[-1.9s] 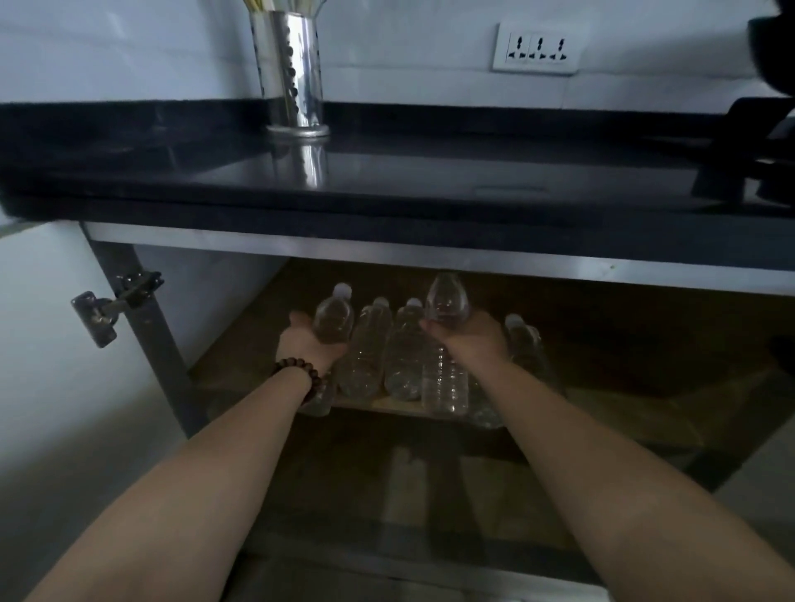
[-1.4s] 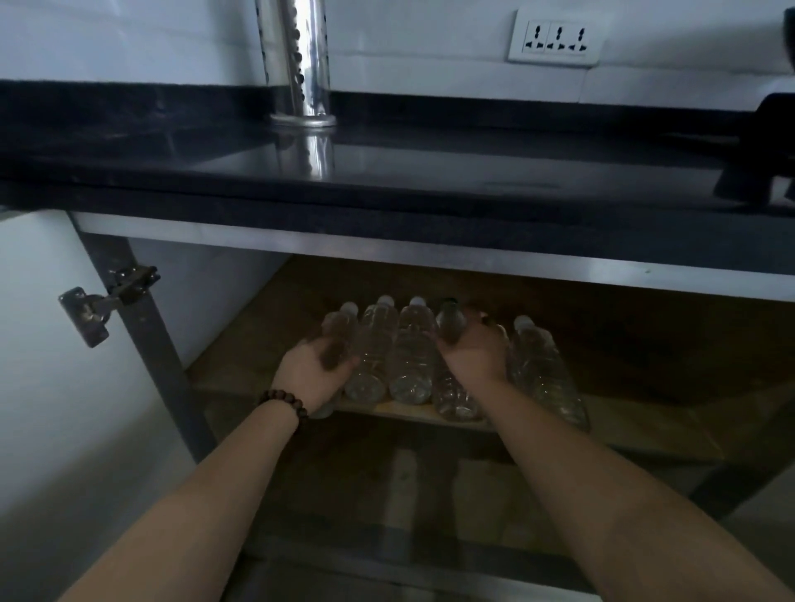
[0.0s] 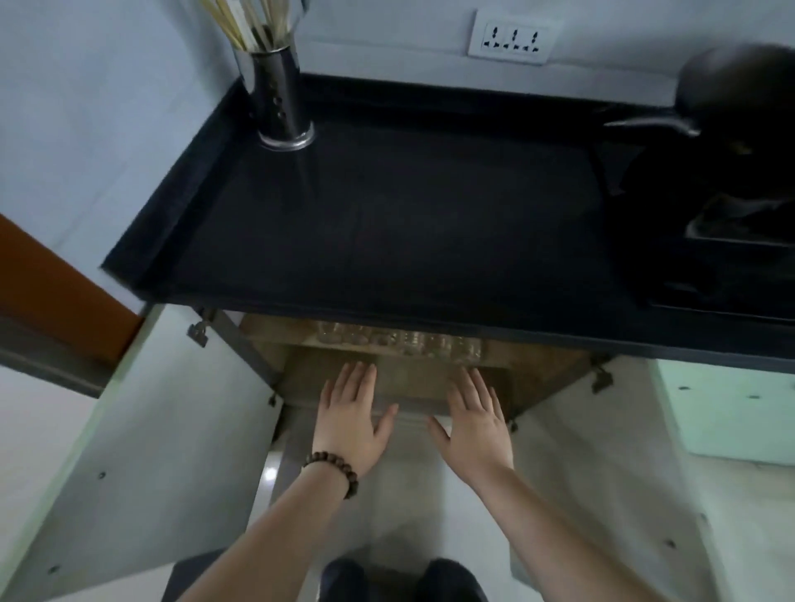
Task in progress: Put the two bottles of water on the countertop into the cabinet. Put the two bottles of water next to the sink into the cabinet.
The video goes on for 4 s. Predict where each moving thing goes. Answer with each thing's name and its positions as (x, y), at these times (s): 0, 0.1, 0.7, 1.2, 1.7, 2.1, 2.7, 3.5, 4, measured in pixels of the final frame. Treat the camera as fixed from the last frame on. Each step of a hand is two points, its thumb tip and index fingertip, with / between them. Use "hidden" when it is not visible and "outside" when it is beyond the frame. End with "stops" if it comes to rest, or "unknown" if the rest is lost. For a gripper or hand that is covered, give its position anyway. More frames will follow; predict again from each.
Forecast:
left hand: (393, 398)/(370, 358) (412, 410)/(387, 363) (662, 586)/(639, 482) outside unknown
right hand: (425, 408)/(448, 373) (448, 427)/(472, 388) outside outside unknown

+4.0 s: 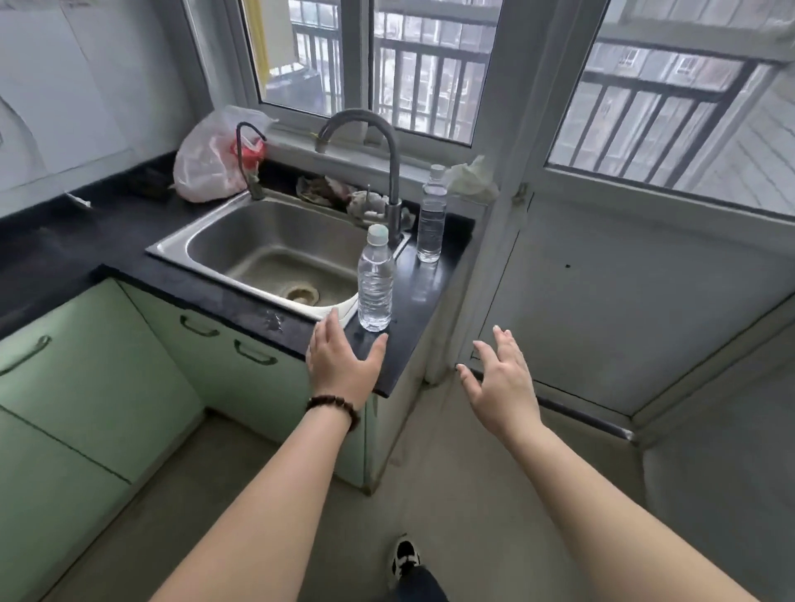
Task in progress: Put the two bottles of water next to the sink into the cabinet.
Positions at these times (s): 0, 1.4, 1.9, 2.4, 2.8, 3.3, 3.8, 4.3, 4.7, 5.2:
water bottle with green-marked white cap: (375, 281) (364, 259) (316, 320) outside hidden hidden hidden hidden hidden hidden
clear water bottle with plain white cap: (431, 216) (419, 209) (366, 263) (238, 541) outside hidden hidden hidden hidden hidden
left hand: (383, 336)/(334, 312) (393, 233)/(365, 230) (343, 278)/(309, 287) outside unknown
right hand: (461, 363)/(477, 340) (414, 211)/(419, 193) (366, 267)/(361, 243) (242, 590)/(220, 527) outside unknown

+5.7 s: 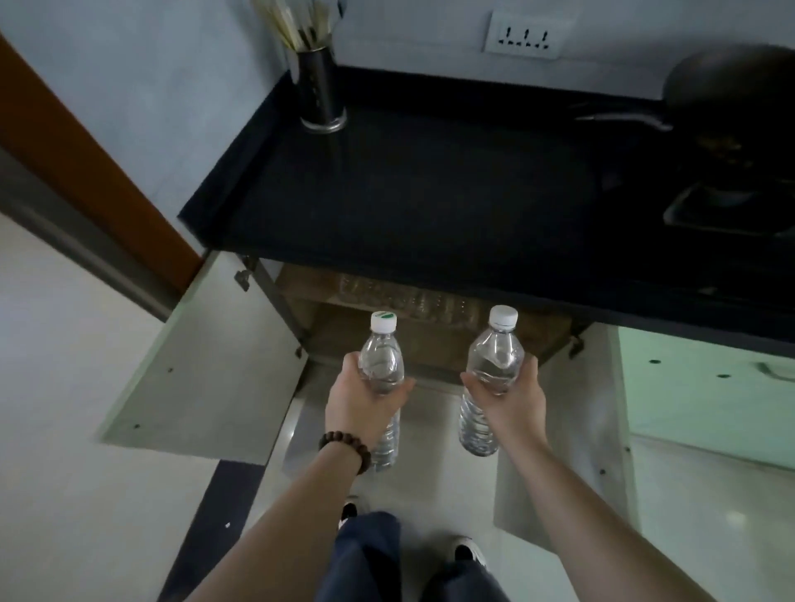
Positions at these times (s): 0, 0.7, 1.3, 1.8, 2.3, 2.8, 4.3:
water bottle with green-marked white cap: (381, 387) (393, 359) (427, 313) (439, 291) stops
clear water bottle with plain white cap: (491, 380) (468, 351) (473, 333) (473, 328) (465, 334) (458, 334) (465, 336)
left hand: (411, 377)/(378, 360) (417, 353)/(394, 343) (446, 297)/(443, 294) (460, 271)/(442, 263) (446, 292)/(439, 266) (439, 324)/(441, 294) (444, 321)/(440, 292)
right hand: (465, 373)/(501, 362) (469, 353)/(498, 351) (482, 301)/(500, 300) (481, 295)/(498, 293) (477, 305)/(501, 293) (470, 334)/(480, 308) (449, 327)/(462, 295)

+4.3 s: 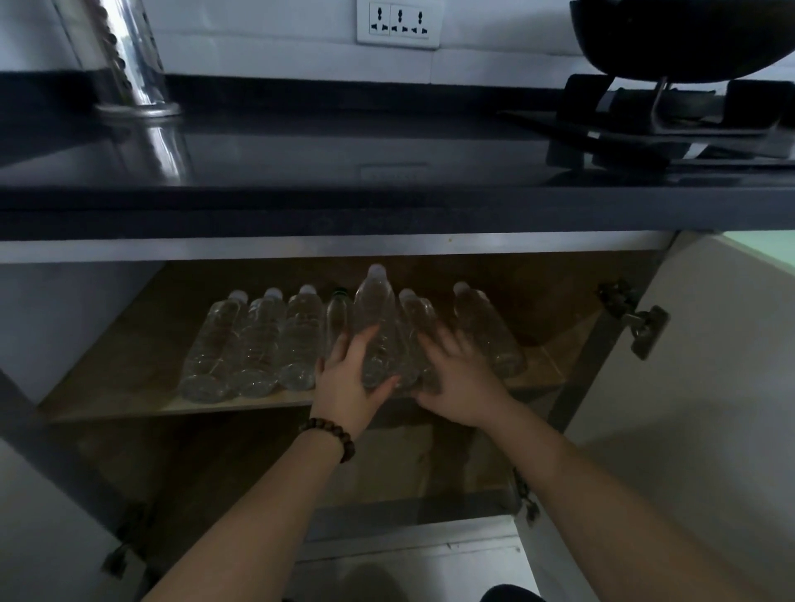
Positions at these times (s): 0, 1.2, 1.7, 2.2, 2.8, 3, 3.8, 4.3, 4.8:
clear water bottle with green cap: (338, 323) (332, 329) (362, 327) (395, 329) (372, 329) stops
clear water bottle with white cap: (301, 339) (301, 339) (301, 339) (301, 339) (297, 331) (296, 333) (407, 306) (406, 308) (398, 304)
clear water bottle with white cap: hidden hidden (407, 335) (432, 333) (421, 333) stops
clear water bottle with white cap: (422, 328) (444, 331) (444, 331) (444, 331) hidden hidden hidden hidden hidden
water bottle with green-marked white cap: (379, 326) (372, 321) (468, 306) (465, 304) (448, 300) (445, 299) (448, 305) (448, 299) (447, 290)
left hand: (398, 376)/(377, 322) (376, 379)/(363, 338) (388, 372)/(382, 332) (401, 367)/(402, 330) (339, 388)/(307, 325) (325, 373)/(316, 331) (433, 346)/(419, 305) (422, 358)/(411, 311) (371, 347)/(361, 302)
right hand: (410, 386)/(414, 324) (362, 366)/(362, 317) (451, 347)/(458, 310) (440, 339)/(455, 291) (427, 343)/(430, 291) (424, 343)/(428, 292) (426, 349)/(432, 304) (423, 354)/(429, 279) (406, 345)/(402, 302)

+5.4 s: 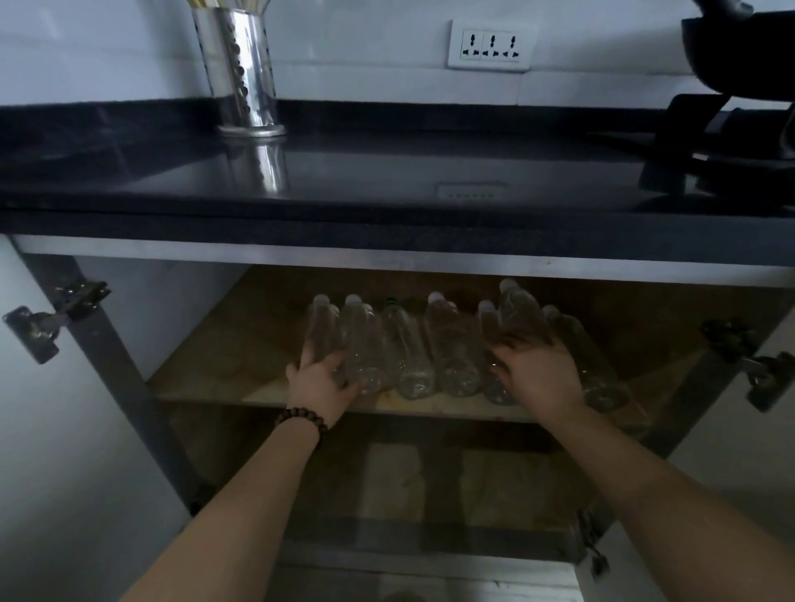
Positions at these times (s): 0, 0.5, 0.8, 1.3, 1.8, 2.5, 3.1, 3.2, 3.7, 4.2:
clear water bottle with white cap: (322, 338) (354, 335) (347, 334) (373, 312) (495, 312) (518, 324) stops
clear water bottle with green cap: (407, 350) (407, 350) (407, 350) (407, 350) (407, 350) (407, 350) (433, 348) (434, 346) (422, 321) (422, 321)
clear water bottle with white cap: (363, 345) (394, 342) (391, 347) (391, 347) (391, 347) (394, 340) (402, 338) (402, 336) (412, 330) (449, 316)
water bottle with green-marked white cap: (524, 317) (522, 314) (523, 314) (521, 318) (527, 316) (531, 327) (533, 326) (534, 326) (548, 326) (549, 329)
left hand: (362, 375)/(349, 347) (381, 378)/(369, 349) (375, 389)/(358, 340) (388, 354)/(372, 306) (496, 363)/(504, 323) (409, 385)/(390, 338) (427, 383)/(406, 333) (428, 382)/(409, 333) (433, 380)/(424, 327) (463, 362)/(444, 307)
right hand: (489, 361)/(483, 340) (496, 353)/(490, 317) (506, 350)/(506, 311) (511, 356)/(501, 323) (512, 351)/(516, 303) (516, 368)/(532, 318) (520, 364)/(531, 313) (521, 365)/(533, 314) (538, 366)/(546, 316) (536, 365)/(549, 315)

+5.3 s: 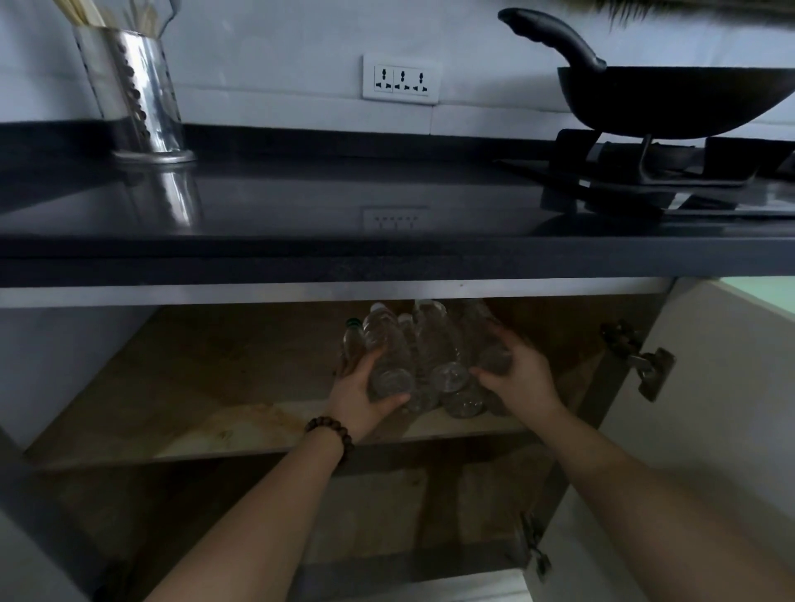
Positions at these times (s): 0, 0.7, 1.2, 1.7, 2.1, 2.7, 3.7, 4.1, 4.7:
clear water bottle with white cap: (440, 345) (440, 345) (444, 341) (470, 340) (477, 341) stops
clear water bottle with green cap: (354, 348) (354, 348) (354, 348) (354, 348) (354, 348) (379, 359) (379, 350) (382, 339) (386, 358)
clear water bottle with white cap: (389, 351) (385, 352) (391, 352) (389, 353) (383, 348) (428, 340) (441, 346) stops
water bottle with green-marked white cap: (483, 338) (487, 342) (520, 344) stops
left hand: (408, 396)/(388, 342) (398, 391)/(382, 344) (404, 391)/(386, 344) (403, 391)/(385, 346) (389, 389)/(386, 349) (387, 395)/(378, 356) (453, 366)/(429, 326) (437, 395)/(401, 327) (402, 404)/(389, 354)
right hand: (468, 369)/(482, 325) (482, 378)/(495, 332) (430, 397)/(433, 322) (456, 377)/(454, 322) (387, 400)/(373, 335) (432, 382)/(435, 332) (485, 379)/(520, 342) (478, 396)/(522, 354) (432, 432)/(454, 390)

